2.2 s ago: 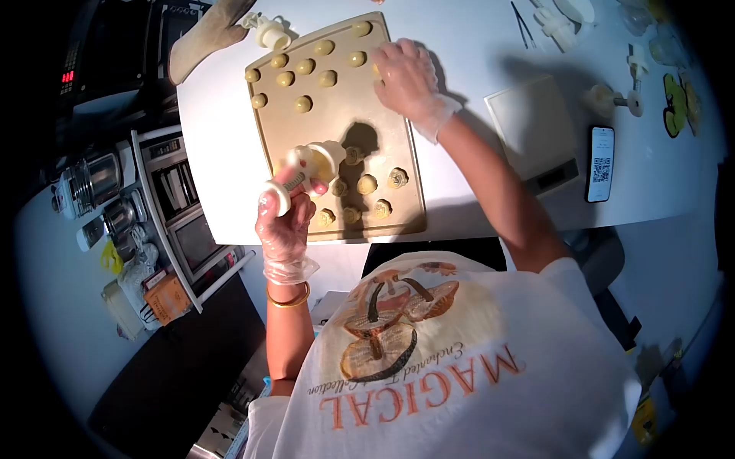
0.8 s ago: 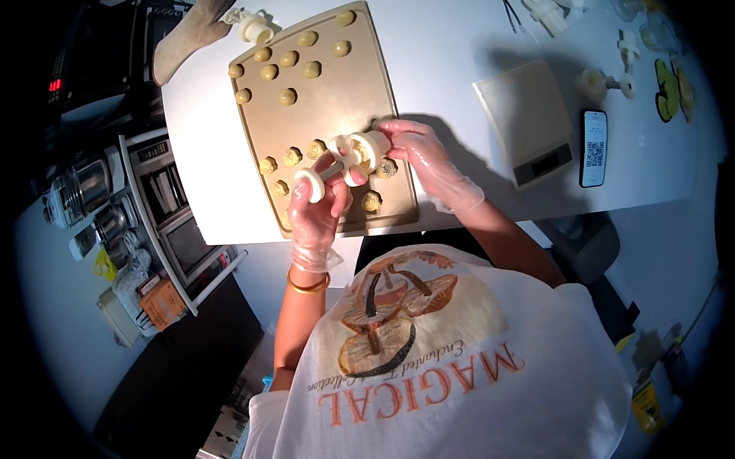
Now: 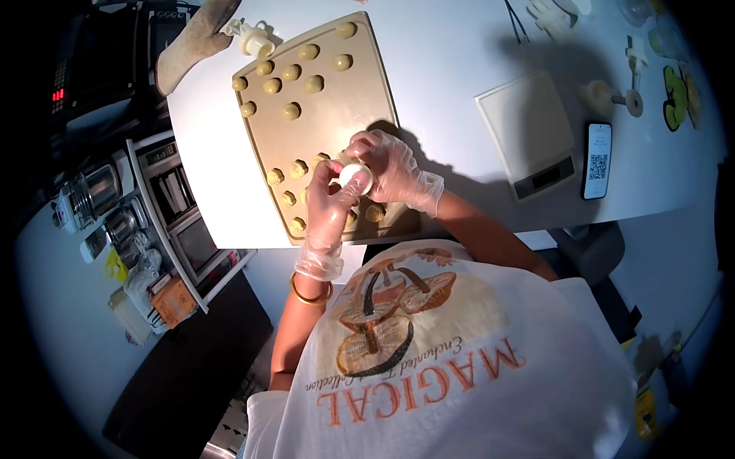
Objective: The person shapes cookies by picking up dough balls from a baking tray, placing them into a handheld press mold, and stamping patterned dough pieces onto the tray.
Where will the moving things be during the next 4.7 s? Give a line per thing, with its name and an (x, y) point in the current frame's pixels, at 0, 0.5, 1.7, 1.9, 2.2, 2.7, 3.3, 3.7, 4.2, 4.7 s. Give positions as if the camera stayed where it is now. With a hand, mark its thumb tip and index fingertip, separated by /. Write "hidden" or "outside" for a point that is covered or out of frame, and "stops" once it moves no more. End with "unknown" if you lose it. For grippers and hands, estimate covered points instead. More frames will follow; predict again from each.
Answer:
white plunger press mold: (354, 170) (357, 158) (353, 166) (368, 160) (370, 160) (368, 164) (255, 221) (226, 259) (223, 284) (201, 235)
beige baking tray: (324, 132) (324, 132) (324, 132) (324, 132) (324, 132) (324, 132) (316, 126) (329, 139) (332, 149) (321, 146)
left hand: (362, 172)/(350, 177) (347, 152)/(358, 167) (364, 170)/(353, 152) (357, 162)/(356, 153) (359, 174)/(362, 156) (358, 174)/(358, 156) (225, 273)/(250, 220) (206, 293)/(228, 250) (208, 314)/(223, 273) (178, 259)/(200, 227)
right hand: (355, 175)/(352, 154) (351, 169)/(351, 144) (368, 188)/(353, 137) (403, 164)/(393, 117) (415, 153)/(406, 124) (417, 153)/(405, 133) (378, 92)/(386, 89) (383, 127)/(393, 126) (385, 164)/(396, 163) (293, 147)/(292, 129)

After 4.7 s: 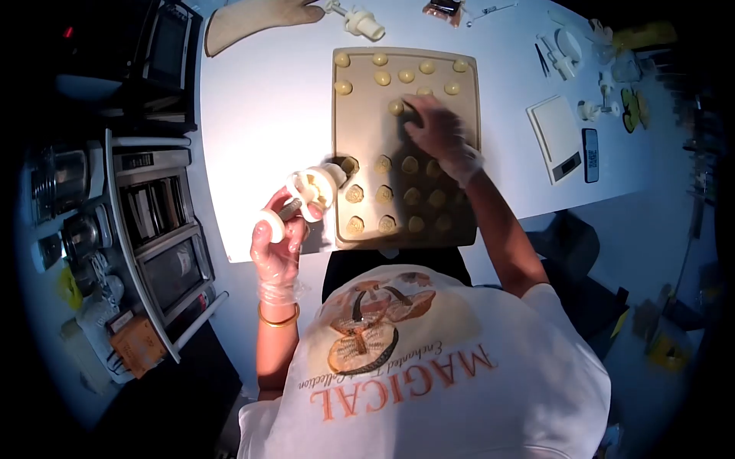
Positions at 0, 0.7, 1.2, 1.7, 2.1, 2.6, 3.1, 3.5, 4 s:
white plunger press mold: (307, 190) (358, 125) (359, 129) (346, 131) (345, 132) (341, 136) (350, 128) (346, 126) (360, 129)
yellow dough ball: (396, 107) (392, 124) hidden hidden hidden hidden hidden hidden hidden
left hand: (259, 222)/(290, 187) (294, 132)/(341, 120) (287, 136)/(339, 122) (324, 127)/(336, 129) (339, 126)/(335, 134) (340, 117)/(338, 126) (345, 112)/(347, 129) (339, 117)/(341, 132) (349, 123)/(342, 128)
right hand: (410, 121)/(415, 104) (402, 120)/(385, 114) (403, 123)/(386, 116) (372, 129)/(360, 119) (342, 149)/(340, 107) (339, 136)/(340, 123) (336, 132)/(348, 122) (340, 127)/(347, 120) (380, 157)/(390, 92)

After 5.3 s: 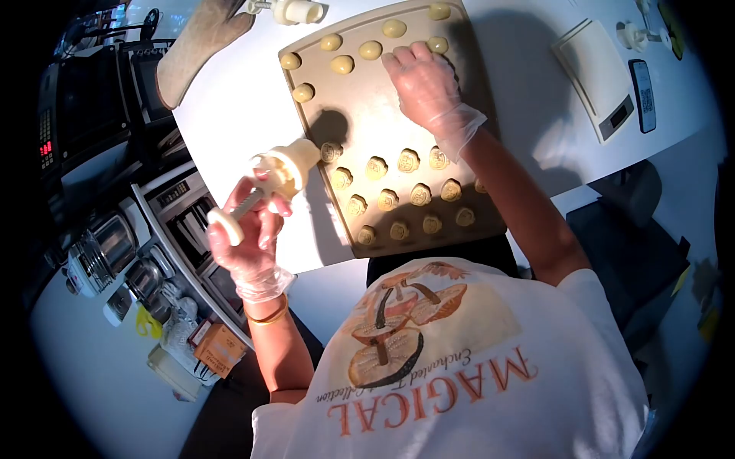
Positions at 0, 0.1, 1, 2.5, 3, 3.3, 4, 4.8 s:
white plunger press mold: (273, 180) (258, 180) (322, 160) (352, 137) (350, 130) (346, 137) (358, 150) (347, 148)
left hand: (205, 228)/(264, 174) (189, 233)/(249, 175) (243, 193)/(311, 150) (342, 119)/(353, 143) (346, 115)/(351, 142) (335, 119)/(347, 145) (335, 150)/(355, 140) (309, 161)/(340, 136)
right hand: (410, 81)/(392, 64) (408, 79)/(391, 63) (378, 128)/(358, 118) (345, 144)/(350, 130) (342, 145)/(350, 125) (339, 154)/(344, 123) (462, 107)/(459, 89) (442, 58)/(447, 38)

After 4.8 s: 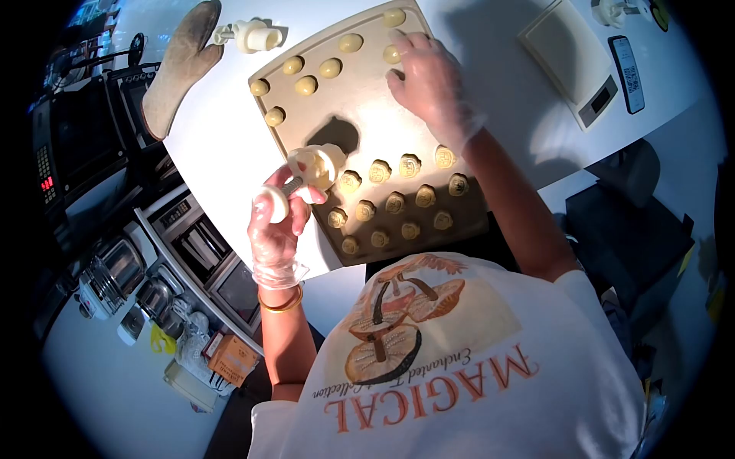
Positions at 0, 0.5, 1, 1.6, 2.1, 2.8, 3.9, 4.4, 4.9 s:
white plunger press mold: (304, 174) (325, 163) (334, 156) (357, 159) (348, 156) (349, 135) (361, 153) (364, 155) (323, 170)
yellow dough ball: (393, 54) (386, 128) hidden hidden hidden hidden hidden hidden hidden
left hand: (267, 194)/(301, 161) (230, 210)/(316, 153) (258, 183)/(325, 147) (352, 164)/(350, 155) (350, 140)/(345, 152) (345, 127)/(364, 144) (350, 164)/(353, 146) (357, 161)/(362, 146) (274, 213)/(311, 162)
right hand: (397, 67)/(399, 46) (386, 141)/(376, 112) (387, 137)/(374, 127) (362, 172)/(356, 124) (354, 157)/(349, 128) (342, 151)/(346, 129) (444, 144)/(448, 99) (453, 146)/(455, 112) (337, 77)/(334, 58)

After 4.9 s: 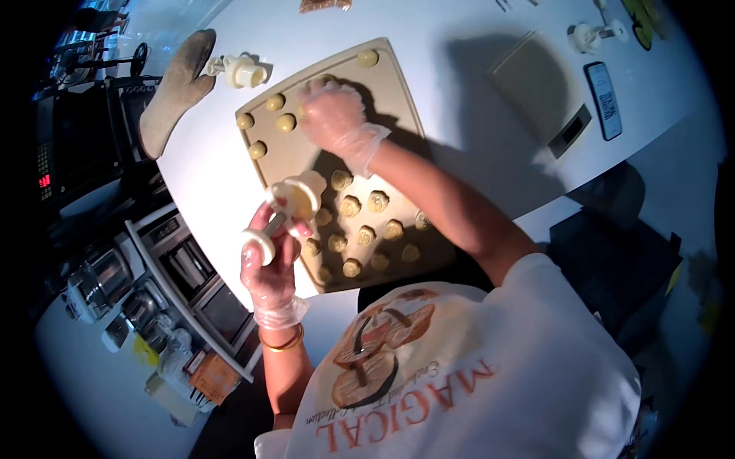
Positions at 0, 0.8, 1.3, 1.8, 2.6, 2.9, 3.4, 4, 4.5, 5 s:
white plunger press mold: (288, 207) (281, 190) (329, 176) (326, 190) (322, 210) (331, 207) (346, 198) (361, 184) (348, 189) (347, 173)
yellow dough ball: (305, 94) (334, 158) (374, 150) (378, 158) (371, 178) (375, 171) hidden hidden hidden hidden
left hand: (244, 242)/(281, 198) (204, 238)/(266, 184) (249, 205)/(315, 167) (246, 239)/(304, 191) (254, 244)/(299, 206) (264, 243)/(309, 203) (274, 239)/(327, 193) (357, 195)/(349, 191) (352, 180)/(349, 183) (339, 160)/(349, 181)
right hand: (313, 117)/(311, 98) (337, 170)/(325, 148) (384, 145)/(373, 135) (389, 154)/(371, 145) (372, 195)/(359, 173) (381, 180)/(367, 160) (390, 167)/(376, 157) (380, 196)/(362, 155) (347, 190)/(344, 167) (345, 189)/(342, 168)

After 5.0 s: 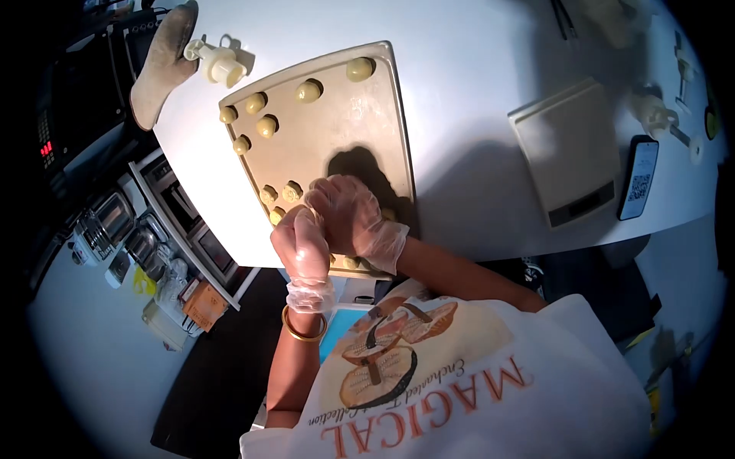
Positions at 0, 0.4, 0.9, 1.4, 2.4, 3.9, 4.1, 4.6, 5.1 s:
white plunger press mold: (315, 216) (317, 216) (312, 227) (332, 218) (329, 221) (273, 264) (271, 267) (301, 265) (335, 259)
yellow dough ball: (359, 69) (359, 69) (359, 69) (359, 69) (359, 69) (356, 67) (357, 73) (353, 217) hidden
left hand: (303, 215)/(311, 237) (306, 215)/(311, 233) (296, 220)/(309, 236) (306, 257)/(316, 209) (306, 251)/(329, 209) (226, 341)/(248, 263) (224, 335)/(251, 265) (227, 320)/(280, 260) (260, 301)/(314, 246)
right hand: (316, 220)/(315, 201) (310, 218)/(315, 200) (314, 231)/(309, 194) (418, 179)/(425, 145) (408, 150)/(405, 138) (371, 96)/(346, 74) (368, 80)/(348, 68) (361, 226)/(350, 202) (384, 236)/(373, 220)

